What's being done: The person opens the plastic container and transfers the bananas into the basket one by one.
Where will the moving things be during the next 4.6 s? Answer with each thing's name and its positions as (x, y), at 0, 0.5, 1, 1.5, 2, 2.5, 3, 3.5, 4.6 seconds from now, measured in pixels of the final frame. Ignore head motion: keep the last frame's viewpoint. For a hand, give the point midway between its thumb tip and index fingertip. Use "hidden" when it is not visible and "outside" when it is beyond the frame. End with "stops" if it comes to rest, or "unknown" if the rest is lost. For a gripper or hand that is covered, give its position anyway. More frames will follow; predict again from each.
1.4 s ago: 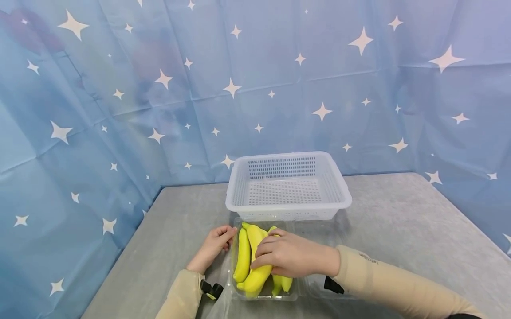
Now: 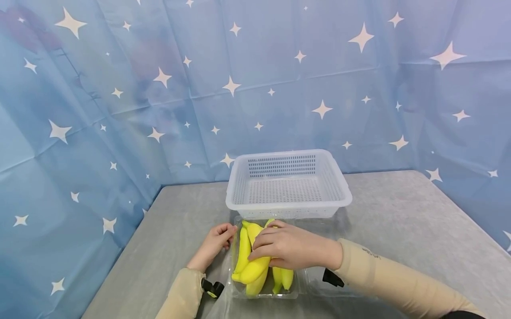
small yellow banana: (263, 257) (263, 255) (265, 248) (266, 236) (269, 229) (272, 220) (275, 213) (280, 205) (288, 195)
right hand: (266, 261) (266, 259) (268, 252) (268, 241) (272, 231) (275, 225) (280, 217) (287, 208) (296, 198)

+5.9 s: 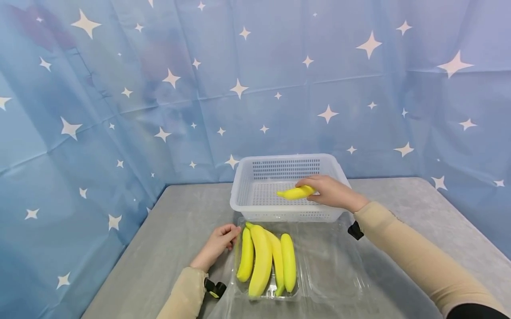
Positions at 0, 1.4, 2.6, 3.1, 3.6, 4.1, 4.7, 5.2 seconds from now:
small yellow banana: (301, 192) (305, 194) (306, 199) (308, 201) (309, 202) (315, 205) stops
right hand: (309, 194) (311, 196) (309, 202) (309, 204) (309, 206) (310, 205) (311, 201) (303, 196)

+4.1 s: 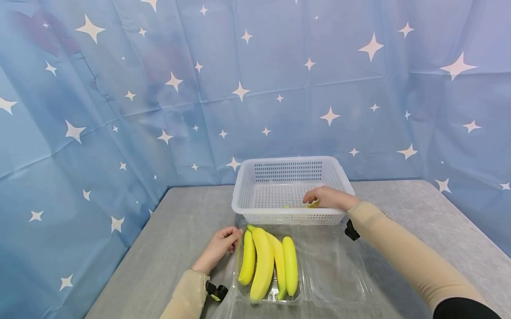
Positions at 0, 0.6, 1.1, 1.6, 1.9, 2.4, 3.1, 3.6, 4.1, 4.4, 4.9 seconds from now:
right hand: (312, 207) (313, 204) (305, 198) (297, 216) (290, 244) (288, 273) (292, 279) (294, 281) (296, 283) stops

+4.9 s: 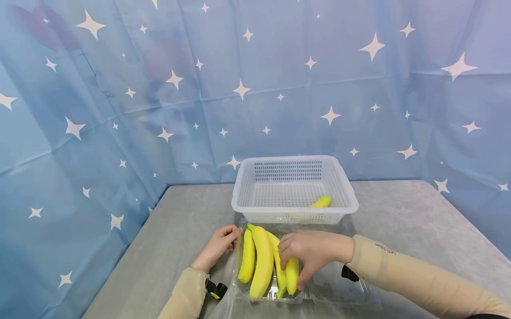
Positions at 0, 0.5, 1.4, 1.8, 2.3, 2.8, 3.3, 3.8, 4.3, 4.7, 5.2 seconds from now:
small yellow banana: (292, 264) (293, 264) (294, 263) (291, 261) (289, 259) (287, 256) (285, 251) (285, 248) (285, 246) (286, 243) (287, 240)
right hand: (297, 281) (297, 280) (299, 279) (296, 278) (294, 275) (292, 272) (289, 266) (289, 263) (289, 260) unknown

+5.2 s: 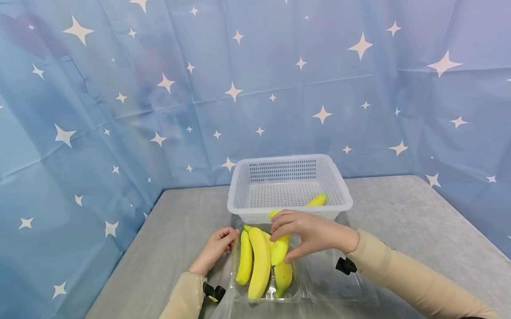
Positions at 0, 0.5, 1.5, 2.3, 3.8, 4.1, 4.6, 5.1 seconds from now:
small yellow banana: (282, 239) (282, 236) (282, 231) (284, 223) (296, 199) (298, 194) (300, 190) (301, 187)
right hand: (284, 253) (285, 250) (285, 245) (288, 236) (297, 209) (298, 204) (299, 199) (300, 197)

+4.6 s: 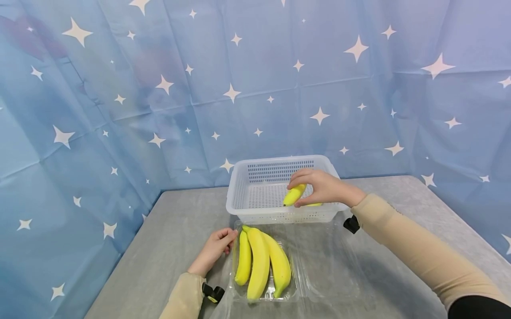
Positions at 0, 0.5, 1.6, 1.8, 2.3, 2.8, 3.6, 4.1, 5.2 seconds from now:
small yellow banana: (298, 190) (298, 188) (301, 184) (301, 183) (302, 181) (302, 179) (299, 173) (299, 176) (293, 174)
right hand: (297, 199) (298, 197) (301, 191) (302, 190) (302, 189) (302, 187) (300, 179) (301, 181) (294, 180)

